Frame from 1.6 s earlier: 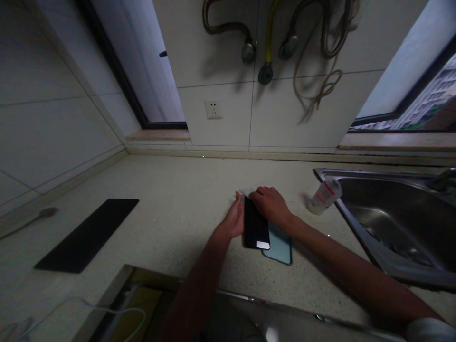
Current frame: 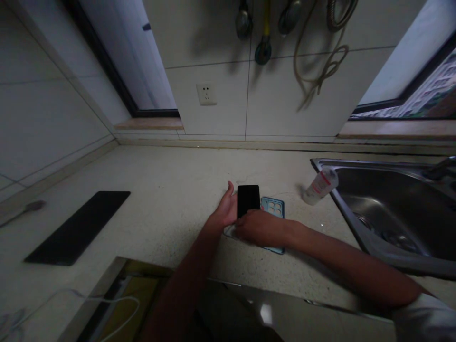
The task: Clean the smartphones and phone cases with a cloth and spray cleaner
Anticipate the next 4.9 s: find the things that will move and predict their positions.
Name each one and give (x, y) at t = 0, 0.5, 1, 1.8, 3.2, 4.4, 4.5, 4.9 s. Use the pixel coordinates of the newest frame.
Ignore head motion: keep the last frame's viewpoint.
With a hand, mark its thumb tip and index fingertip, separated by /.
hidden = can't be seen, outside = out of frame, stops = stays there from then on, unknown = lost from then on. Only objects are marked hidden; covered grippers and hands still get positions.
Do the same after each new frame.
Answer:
white smartphone: (249, 206) (248, 214) (247, 203) (252, 222) (247, 225) (249, 220) stops
small white cleaning cloth: (230, 230) (241, 182) (235, 226) (264, 218) hidden (258, 190) (258, 192) (244, 206)
left hand: (230, 182)/(253, 185) (235, 183)/(255, 186) (229, 182)/(250, 186) (263, 205)/(258, 198) (242, 187)/(258, 186) (241, 186)/(255, 184) (238, 186)/(252, 182) (235, 186)/(252, 181)
right hand: (244, 231)/(243, 236) (252, 187)/(251, 189) (242, 230)/(242, 232) (260, 213)/(259, 216) (250, 226)/(235, 217) (260, 213)/(252, 202) (260, 215)/(252, 206) (251, 229)/(241, 221)

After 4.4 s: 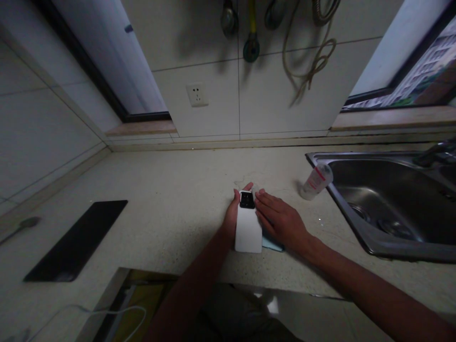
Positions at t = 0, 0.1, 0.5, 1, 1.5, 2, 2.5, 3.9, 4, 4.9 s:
white smartphone: (248, 221) (247, 221) (246, 220) (244, 215) (237, 210) (240, 213) (246, 223) (247, 225) (247, 225) (249, 235)
small white cleaning cloth: (255, 191) (255, 193) (242, 208) (234, 228) (247, 230) (257, 228) (250, 241) (247, 217) (247, 217) (245, 199)
left hand: (237, 187)/(252, 184) (235, 188)/(249, 183) (232, 188)/(248, 182) (228, 187)/(243, 180) (217, 186)/(230, 182) (223, 186)/(235, 185) (236, 188)/(245, 194) (241, 191)/(253, 189) (242, 192)/(254, 189) (244, 191)/(264, 195)
right hand: (258, 213)/(250, 203) (258, 216)/(250, 207) (251, 230)/(240, 223) (244, 247)/(235, 241) (252, 238)/(250, 239) (262, 235)/(256, 240) (256, 253)/(252, 260) (249, 227)/(246, 229) (249, 227)/(245, 229) (250, 223)/(241, 215)

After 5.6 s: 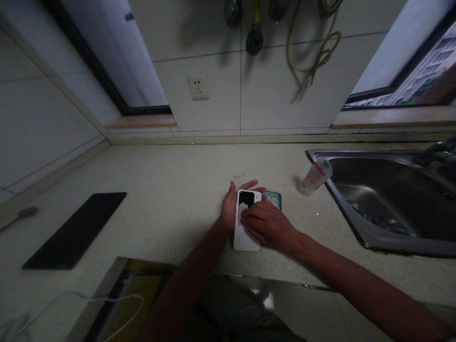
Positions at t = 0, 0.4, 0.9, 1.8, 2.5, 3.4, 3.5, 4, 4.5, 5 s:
small white cleaning cloth: (242, 211) (255, 196) (247, 190) (250, 195) (253, 194) (252, 199) (252, 199) (253, 201) (243, 213) (242, 204)
left hand: (233, 180)/(257, 182) (240, 182)/(255, 181) (241, 182)/(258, 181) (238, 181)/(257, 183) (247, 188)/(252, 180) (242, 182)/(252, 183) stops
right hand: (246, 223)/(242, 223) (257, 204)/(254, 203) (249, 213)/(243, 196) (248, 210)/(249, 198) (257, 201)/(254, 195) (258, 205)/(253, 204) (257, 206)/(252, 204) (256, 207)/(253, 207) (248, 221)/(244, 222) (249, 213)/(242, 213)

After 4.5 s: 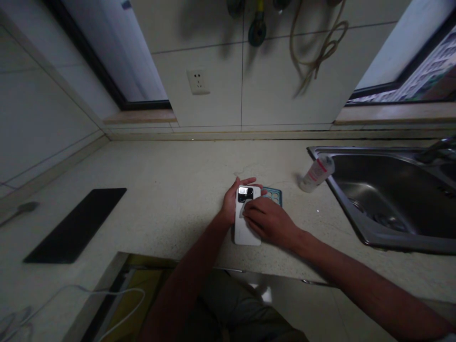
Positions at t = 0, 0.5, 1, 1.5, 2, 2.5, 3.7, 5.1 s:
small white cleaning cloth: (243, 209) (242, 200) (251, 195) (253, 195) (251, 200) (251, 200) (250, 202) (249, 203)
right hand: (248, 218)/(244, 219) (249, 210)/(242, 209) (255, 203)/(250, 202) (256, 202)/(252, 202) (255, 207)/(253, 208) stops

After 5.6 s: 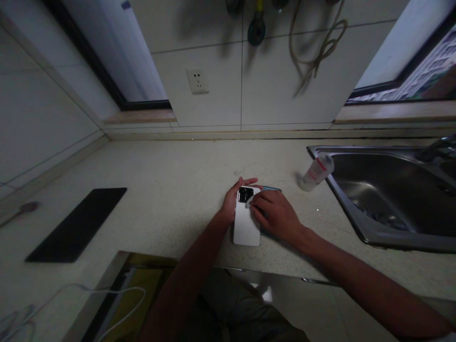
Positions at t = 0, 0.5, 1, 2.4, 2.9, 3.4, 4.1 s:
small white cleaning cloth: (249, 202) (244, 212) (241, 220) stops
right hand: (253, 207)/(251, 208) (248, 216)/(246, 218) (245, 226)/(242, 226) stops

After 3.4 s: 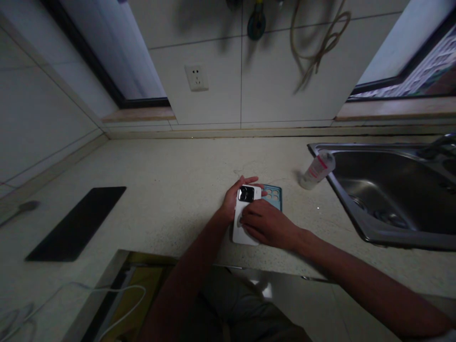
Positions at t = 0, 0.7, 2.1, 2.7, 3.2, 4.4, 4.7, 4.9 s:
white smartphone: (247, 215) (246, 214) (248, 216) (246, 216) (242, 210) (241, 208) (237, 205) (235, 202)
small white cleaning cloth: (240, 219) (241, 219) (253, 189) (238, 196) (233, 217) (231, 218) (236, 218) (243, 212)
left hand: (244, 175)/(256, 179) (244, 176)/(256, 180) (242, 176)/(257, 180) (229, 174)/(255, 177) (230, 174)/(248, 174) (228, 171)/(245, 174) (219, 171)/(239, 172) (213, 171)/(233, 170)
right hand: (245, 225)/(241, 226) (245, 226)/(242, 225) (256, 194)/(252, 192) (247, 208)/(236, 202) (241, 226)/(234, 224) (238, 231)/(237, 230) (242, 231)/(244, 232) (248, 225)/(251, 226)

